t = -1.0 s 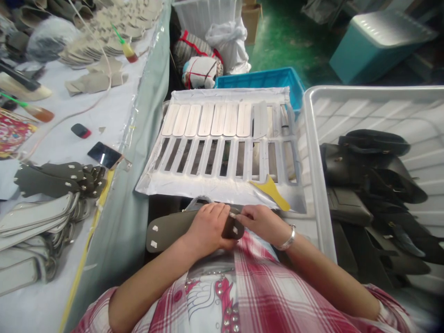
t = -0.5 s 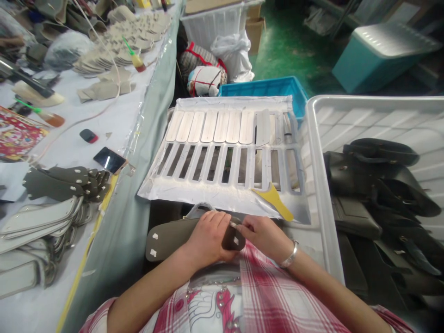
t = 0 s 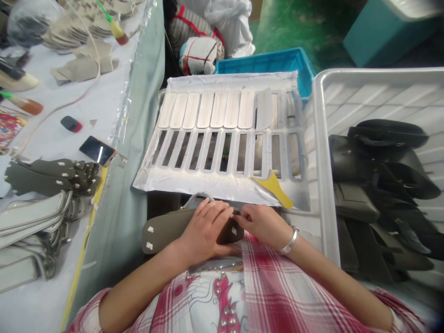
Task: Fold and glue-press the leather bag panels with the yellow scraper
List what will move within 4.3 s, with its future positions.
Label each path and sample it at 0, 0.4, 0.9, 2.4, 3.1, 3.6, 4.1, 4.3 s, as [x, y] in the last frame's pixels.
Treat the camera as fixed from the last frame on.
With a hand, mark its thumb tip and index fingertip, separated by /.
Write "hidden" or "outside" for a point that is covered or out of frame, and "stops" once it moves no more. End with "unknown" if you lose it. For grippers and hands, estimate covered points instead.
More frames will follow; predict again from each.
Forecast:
olive leather bag with metal feet: [191, 231] [192, 231] [191, 230] [164, 238] [163, 234] [163, 233] [167, 235] [169, 234]
left hand: [236, 248]/[233, 214] [232, 245]/[233, 229] [230, 248]/[234, 230] [131, 240]/[129, 243] [130, 237]/[136, 224] [131, 238]/[136, 225] [132, 238]/[135, 229] [135, 238]/[137, 228]
right hand: [237, 217]/[247, 226] [236, 217]/[249, 222] [235, 224]/[238, 214] [145, 252]/[139, 222] [144, 247]/[140, 220] [144, 248]/[139, 219] [149, 250]/[140, 222] [150, 249]/[139, 223]

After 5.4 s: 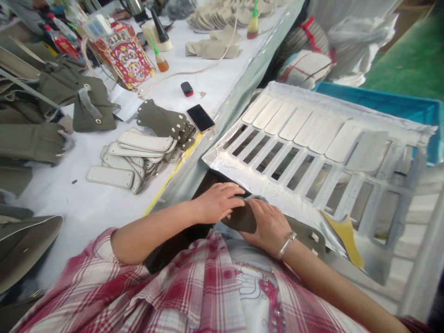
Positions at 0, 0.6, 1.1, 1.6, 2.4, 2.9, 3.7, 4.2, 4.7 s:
olive leather bag with metal feet: [272, 227] [274, 227] [273, 228] [275, 229] [283, 233] [283, 233] [268, 233] [271, 228] [264, 231]
left hand: [232, 210]/[243, 205] [249, 242]/[248, 221] [254, 239]/[260, 215] [268, 246]/[276, 213] [283, 254]/[295, 221] [296, 256]/[295, 221] [261, 217]/[261, 198] [269, 222]/[269, 198] [268, 209]/[273, 191]
right hand: [242, 227]/[245, 202] [279, 248]/[282, 213] [282, 246]/[284, 217] [282, 247]/[283, 218] [299, 258]/[300, 226] [300, 235]/[306, 209] [289, 219]/[283, 214] [294, 219]/[288, 209] [286, 211]/[291, 192]

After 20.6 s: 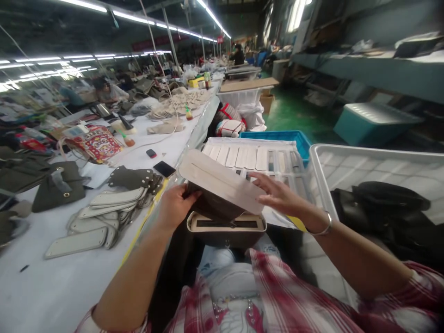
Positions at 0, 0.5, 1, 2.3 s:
white base panel with dark lining: [222, 187] [223, 198] [221, 213] [223, 219]
left hand: [200, 192]/[195, 192] [203, 213]/[203, 210] [183, 218]/[181, 216] [238, 228]/[244, 227]
right hand: [252, 198]/[248, 175] [244, 214]/[245, 186] [245, 219]/[231, 203] [249, 229]/[241, 211]

